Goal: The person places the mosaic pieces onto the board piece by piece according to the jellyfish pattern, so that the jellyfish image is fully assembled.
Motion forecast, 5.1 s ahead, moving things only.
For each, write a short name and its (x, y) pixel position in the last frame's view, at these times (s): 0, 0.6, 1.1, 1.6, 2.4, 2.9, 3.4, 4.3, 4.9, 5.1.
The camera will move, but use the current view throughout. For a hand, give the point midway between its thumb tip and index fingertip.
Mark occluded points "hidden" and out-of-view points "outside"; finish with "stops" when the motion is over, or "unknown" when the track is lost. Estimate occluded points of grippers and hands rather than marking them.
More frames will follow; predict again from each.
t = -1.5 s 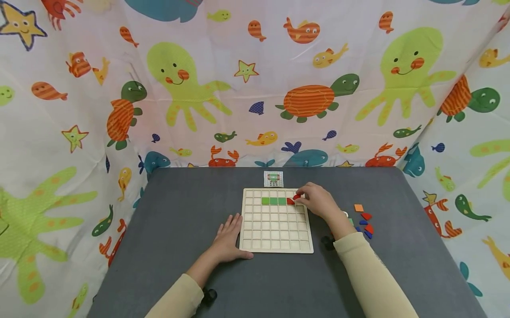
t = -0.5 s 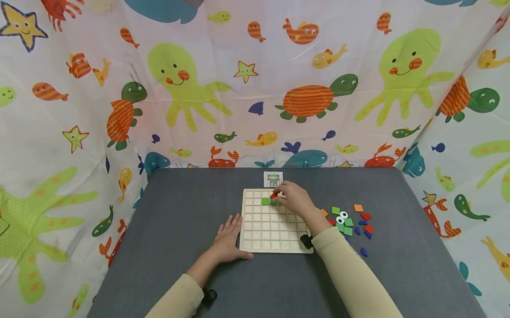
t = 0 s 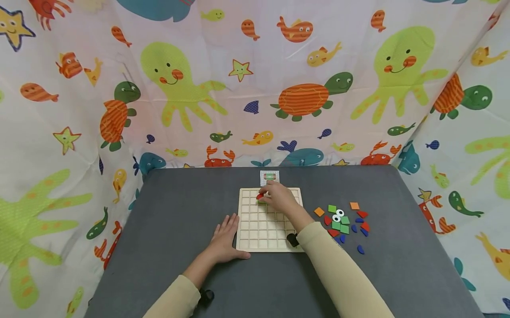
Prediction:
right hand: (262, 197) (255, 198) (255, 200) (255, 201) (257, 191) (266, 193) (282, 190) (311, 201) (318, 212) (318, 213)

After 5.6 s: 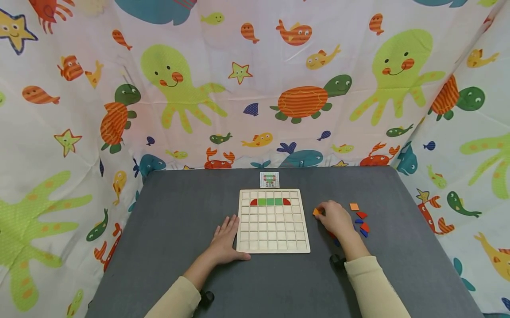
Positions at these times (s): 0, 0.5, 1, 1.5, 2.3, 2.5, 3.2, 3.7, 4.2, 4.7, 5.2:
orange square tile: (316, 212) (307, 204) (296, 205) (288, 208) stops
right hand: (317, 213) (307, 204) (296, 204) (288, 208) (287, 209) (287, 208) (293, 204) (308, 205) (321, 208) (338, 210) (358, 212)

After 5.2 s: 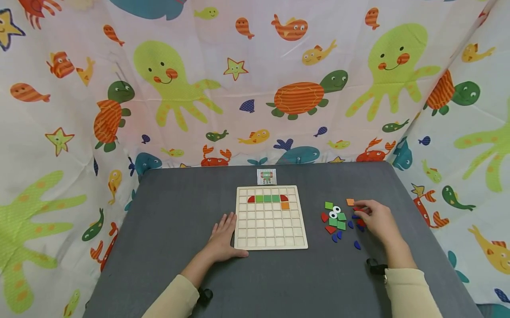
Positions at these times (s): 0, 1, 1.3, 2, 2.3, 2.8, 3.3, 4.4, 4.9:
red quarter-circle tile: (359, 210) (362, 211) (362, 212) (363, 212) (363, 211) (362, 211) (363, 209) (328, 203) (304, 206)
right hand: (355, 208) (361, 210) (361, 211) (362, 212) (361, 212) (360, 212) (362, 211) (329, 204) (305, 207)

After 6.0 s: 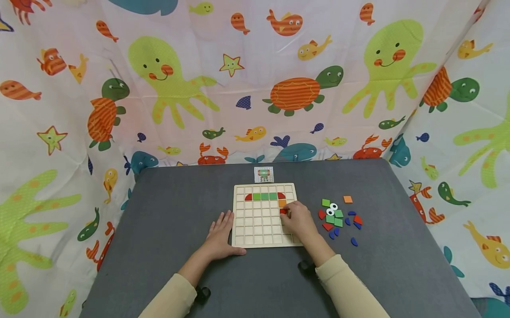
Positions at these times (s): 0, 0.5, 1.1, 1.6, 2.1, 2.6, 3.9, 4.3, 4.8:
green square tile: (339, 223) (339, 223) (339, 223) (339, 223) (339, 223) (337, 222) (312, 207) (300, 207) (285, 206)
right hand: (284, 211) (283, 210) (304, 203) (333, 214) (341, 223) (338, 223) (314, 208) (302, 207) (287, 206)

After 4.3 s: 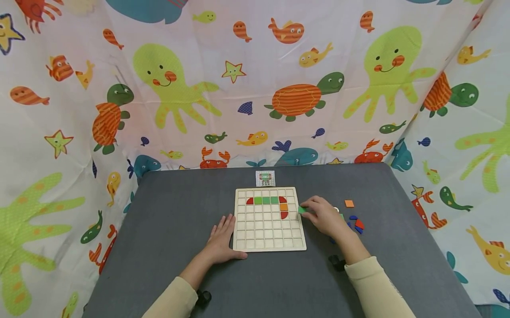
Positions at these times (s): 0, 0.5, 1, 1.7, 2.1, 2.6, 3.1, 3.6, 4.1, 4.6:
green square tile: (301, 210) (287, 210) (277, 213) stops
right hand: (303, 211) (288, 210) (279, 212) (276, 215) (278, 211) (295, 208) (315, 209) (332, 210) (339, 215) (339, 218)

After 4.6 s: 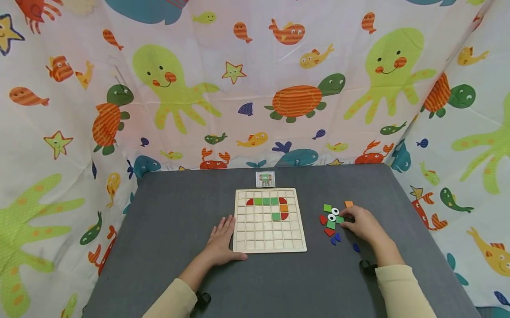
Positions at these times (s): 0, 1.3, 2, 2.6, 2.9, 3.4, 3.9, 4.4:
green square tile: (339, 220) (327, 207) (305, 207) (288, 207) (281, 208) (273, 212) (268, 216) (267, 216)
right hand: (339, 220) (328, 208) (306, 208) (288, 208) (282, 209) (275, 213) (270, 216) (267, 217)

